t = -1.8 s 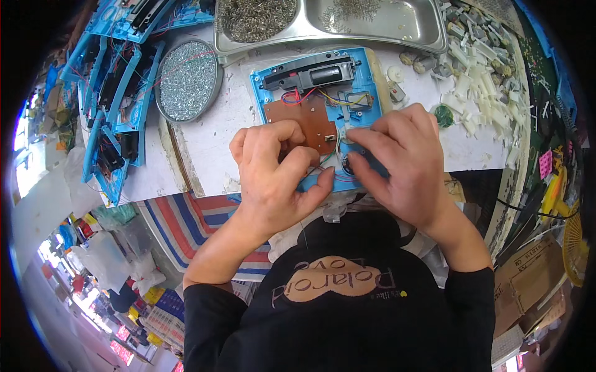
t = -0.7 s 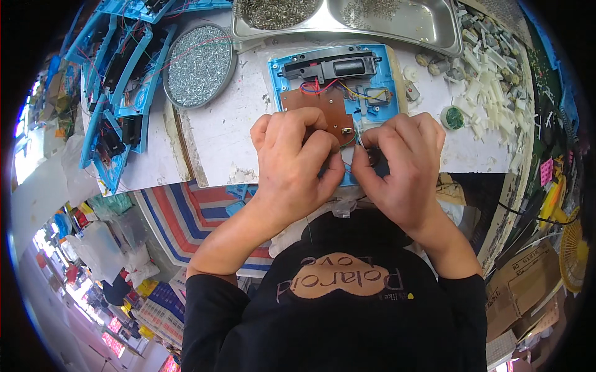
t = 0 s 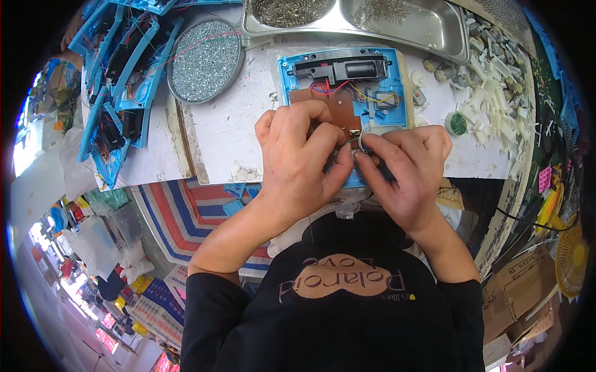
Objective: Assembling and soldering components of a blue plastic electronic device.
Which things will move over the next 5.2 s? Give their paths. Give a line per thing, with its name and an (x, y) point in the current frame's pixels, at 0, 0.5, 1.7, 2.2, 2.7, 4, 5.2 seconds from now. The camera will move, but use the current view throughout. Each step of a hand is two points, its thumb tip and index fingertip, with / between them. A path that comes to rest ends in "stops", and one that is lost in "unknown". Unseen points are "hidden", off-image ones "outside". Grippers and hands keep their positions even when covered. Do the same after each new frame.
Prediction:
blue device housing with circuit board and speaker: (343, 116) (343, 117) (345, 114) (352, 113) (352, 117) (348, 124) (359, 138)
left hand: (340, 150)/(340, 141) (337, 160)/(353, 142) (336, 162)/(361, 143) (356, 140)/(375, 113) (355, 127)/(374, 101) (375, 107)/(372, 102) (339, 123)/(300, 47)
right hand: (364, 156)/(369, 140) (365, 160)/(368, 145) (391, 170)/(398, 157) (411, 114)/(415, 106) (389, 112)/(398, 110) unknown

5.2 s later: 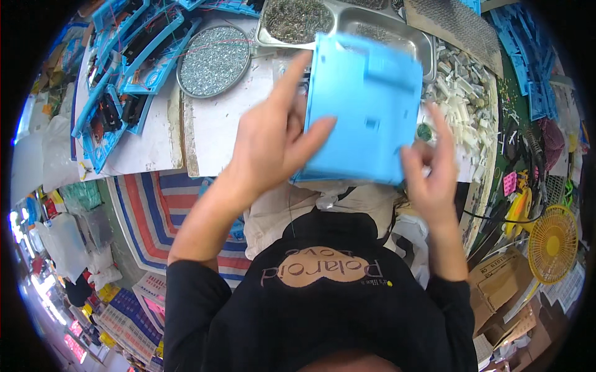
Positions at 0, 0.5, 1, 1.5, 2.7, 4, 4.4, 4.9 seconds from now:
blue device housing with circuit board and speaker: (343, 135) (333, 127) stops
blue plastic back cover: (361, 110) (334, 122) stops
left hand: (327, 122)/(305, 60) (308, 135)/(291, 93) (299, 151)/(287, 114) (215, 73)/(210, 72) (293, 95)/(286, 91) (206, 67)/(199, 71) (207, 64)/(195, 78) (227, 86)/(214, 97)
right hand: (401, 146)/(427, 99) (371, 146)/(371, 113) (373, 152)/(356, 112) (338, 93)/(328, 78) (355, 53)/(353, 44) (383, 128)/(386, 120) (377, 129)/(381, 121) (393, 123)/(396, 117)

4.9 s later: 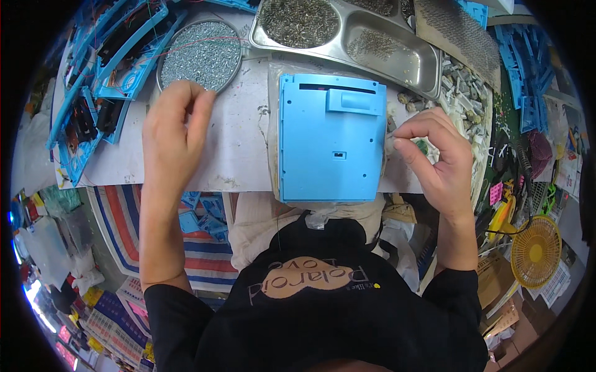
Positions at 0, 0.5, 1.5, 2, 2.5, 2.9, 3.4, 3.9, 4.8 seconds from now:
gray electric screwdriver: hidden hidden hidden (520, 113) (507, 163) (514, 180) (510, 203) (511, 237) (515, 219)
left hand: (213, 94)/(197, 107) (297, 166)/(291, 163) (297, 177)/(292, 175) (306, 167)/(303, 163) (343, 153)/(338, 148) (363, 150)/(359, 144) (363, 173)/(362, 165) (362, 188)/(364, 182) (350, 161)/(357, 154)
right hand: (395, 144)/(399, 138) (377, 178)/(382, 171) (515, 74)/(520, 58) (538, 112)/(496, 41) (513, 178)/(488, 130) (548, 225)/(536, 169) (545, 274)/(550, 217) (531, 323)/(548, 267) (541, 266)/(545, 204)

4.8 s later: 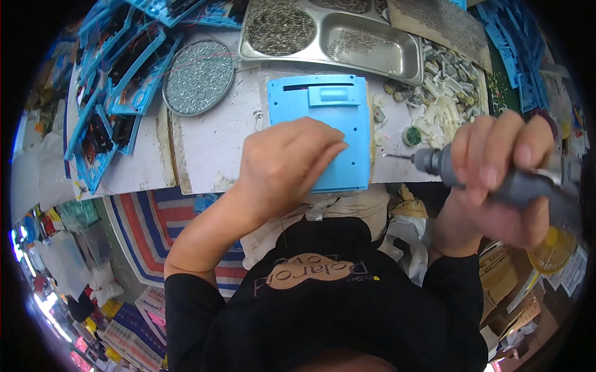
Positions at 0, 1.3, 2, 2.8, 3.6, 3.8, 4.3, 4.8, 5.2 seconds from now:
gray electric screwdriver: (503, 181) (468, 234) (449, 233) (431, 227) (438, 59) (428, 45) (407, 11) (376, 112) (270, 44)
left hand: (336, 151)/(339, 143) (332, 147)/(325, 146) (336, 148)/(328, 144) (338, 152)/(330, 146) (340, 158)/(343, 143) (338, 160)/(339, 145) (343, 162)/(337, 149) (313, 158)/(304, 148) (251, 101)/(236, 92)
right hand: (539, 226)/(524, 149) (444, 258)/(439, 214) (404, 259)/(410, 223) (368, 235)/(387, 209) (412, 47)/(411, 49) (392, 43)/(392, 43) (373, 38)/(364, 36) (443, 240)/(405, 134) (306, 8)/(268, 5)

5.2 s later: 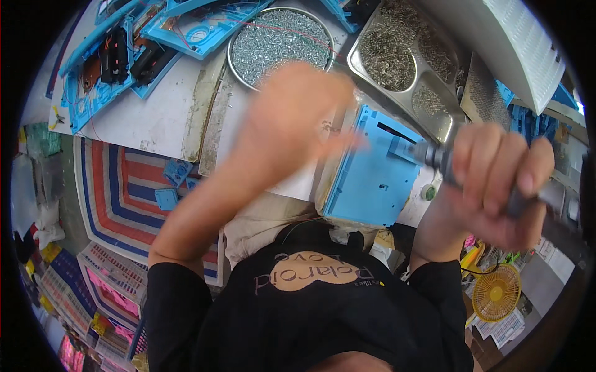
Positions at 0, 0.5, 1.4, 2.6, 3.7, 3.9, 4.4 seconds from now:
gray electric screwdriver: (498, 181) (482, 118) (503, 211) (402, 307) (438, 333) (490, 292) (510, 246)
left hand: (342, 115)/(338, 100) (293, 69)/(286, 66) (339, 154)/(344, 149) (319, 182)/(315, 183) (335, 206)/(358, 191) (362, 199)/(385, 185) (374, 190)/(395, 177)
right hand: (536, 224)/(527, 186) (444, 94)/(435, 97) (505, 230)/(500, 185) (352, 250)/(370, 231) (400, 291)/(403, 272) (488, 278)/(485, 257) (488, 217)/(480, 212)

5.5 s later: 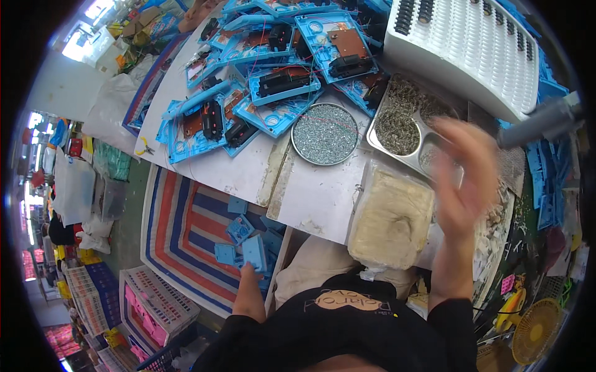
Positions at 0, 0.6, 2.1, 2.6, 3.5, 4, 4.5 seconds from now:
blue device housing with circuit board and loose wires: (336, 46) (335, 175) (403, 219) stops
small round black speaker: hidden hidden hidden hidden hidden (427, 15) (558, 129)
left hand: (257, 257)/(251, 260) (256, 176)/(275, 162) (395, 254)/(410, 217) (367, 276)/(383, 268) (354, 258)/(358, 252) (353, 260)/(356, 254) (354, 257)/(361, 250)
right hand: (433, 144)/(442, 108) (400, 188)/(390, 185) (423, 242)/(428, 236) (387, 276)/(394, 245) (462, 226)/(468, 214) (433, 20)/(433, 15) (559, 134)/(565, 123)

